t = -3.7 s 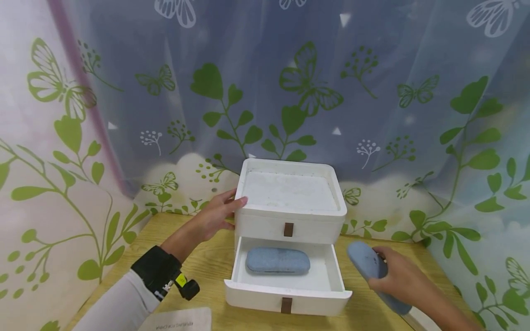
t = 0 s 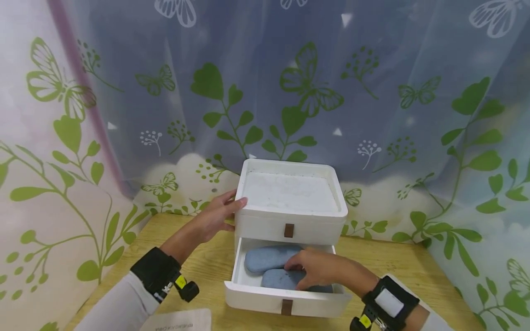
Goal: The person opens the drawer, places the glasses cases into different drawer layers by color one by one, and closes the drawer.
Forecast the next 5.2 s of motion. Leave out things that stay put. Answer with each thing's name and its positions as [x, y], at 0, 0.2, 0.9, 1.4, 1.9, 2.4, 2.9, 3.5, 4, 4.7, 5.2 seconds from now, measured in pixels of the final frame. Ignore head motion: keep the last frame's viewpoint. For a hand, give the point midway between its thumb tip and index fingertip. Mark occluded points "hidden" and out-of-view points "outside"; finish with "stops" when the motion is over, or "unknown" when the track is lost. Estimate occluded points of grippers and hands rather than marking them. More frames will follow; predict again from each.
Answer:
blue glasses case: [296, 281] [297, 282] [296, 281] [297, 282] [297, 282] [297, 282] [297, 282] [297, 282] [297, 282] [296, 275] [295, 259]
blue glasses case: [275, 257] [275, 257] [275, 257] [275, 257] [275, 257] [275, 257] [275, 257] [275, 257] [275, 257] [275, 254] [273, 246]
white drawer with brown tab: [287, 286] [287, 286] [287, 286] [287, 286] [287, 286] [287, 286] [287, 286] [288, 285] [288, 285] [287, 279] [286, 268]
right hand: [290, 276] [289, 275] [293, 274] [289, 277] [282, 302] [289, 322] [286, 316] [284, 311] [287, 311] [287, 303] [287, 286]

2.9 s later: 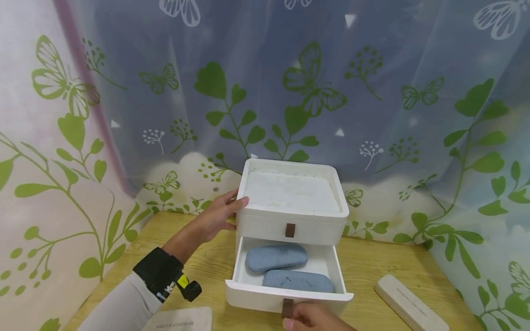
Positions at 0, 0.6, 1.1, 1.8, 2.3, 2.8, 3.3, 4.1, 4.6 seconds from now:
blue glasses case: [298, 282] [298, 282] [298, 282] [297, 275] [296, 259] hidden hidden hidden hidden
blue glasses case: [277, 257] [277, 257] [277, 257] [276, 253] [274, 245] hidden hidden hidden hidden
white drawer with brown tab: [288, 285] [289, 284] [288, 285] [288, 278] [287, 268] [287, 257] [287, 253] stops
right hand: [286, 316] [284, 310] [287, 310] [288, 302] [288, 286] [286, 269] [286, 260] [285, 255] [287, 265]

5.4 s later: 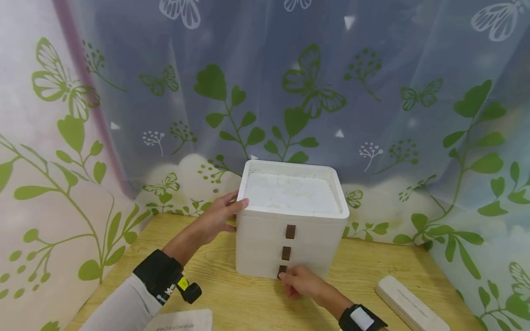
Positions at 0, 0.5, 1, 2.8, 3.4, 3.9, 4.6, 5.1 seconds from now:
white drawer with brown tab: [282, 270] [283, 271] [283, 274] [285, 295] stops
right hand: [282, 277] [282, 275] [284, 280] [290, 323] unknown

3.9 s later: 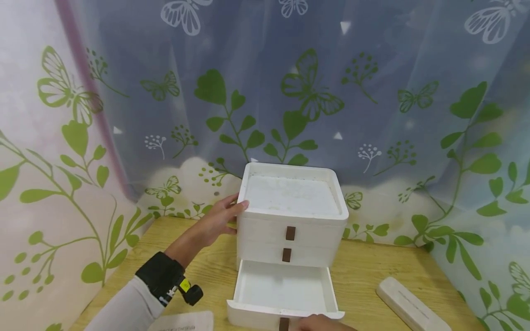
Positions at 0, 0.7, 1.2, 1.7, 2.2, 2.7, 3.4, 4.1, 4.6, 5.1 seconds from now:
beige rectangular glasses case: [413, 307] [413, 307] [413, 307] [412, 306] [412, 306] [410, 307] [382, 297] [349, 283] [323, 279] [303, 282]
right hand: outside [338, 300] [372, 280] [397, 298] [398, 299] [396, 298] [368, 281] [336, 274] [312, 274] [295, 279]

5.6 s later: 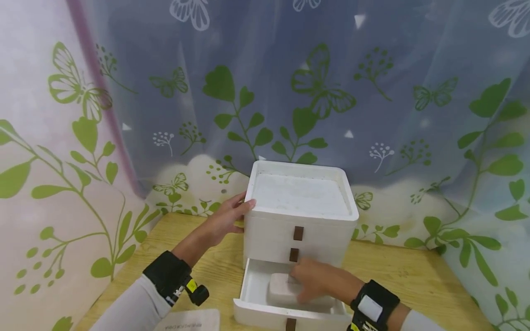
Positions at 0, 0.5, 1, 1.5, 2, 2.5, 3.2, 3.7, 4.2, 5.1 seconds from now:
right hand: [297, 285] [296, 288] [294, 282] [292, 276] [299, 272] [319, 241] [357, 202] [348, 209] stops

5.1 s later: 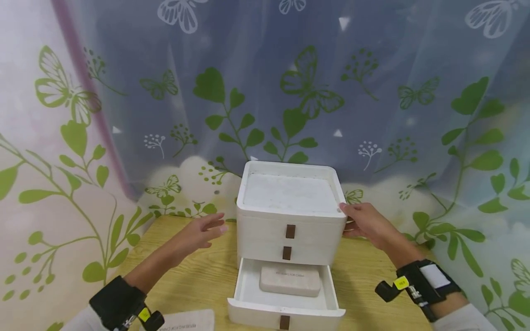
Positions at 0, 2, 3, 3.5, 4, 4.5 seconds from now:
beige rectangular glasses case: [184, 323] [184, 319] [197, 293] [232, 286] [261, 287] [272, 287]
left hand: [228, 217] [208, 315] [221, 282] [253, 274] [279, 277] [289, 280]

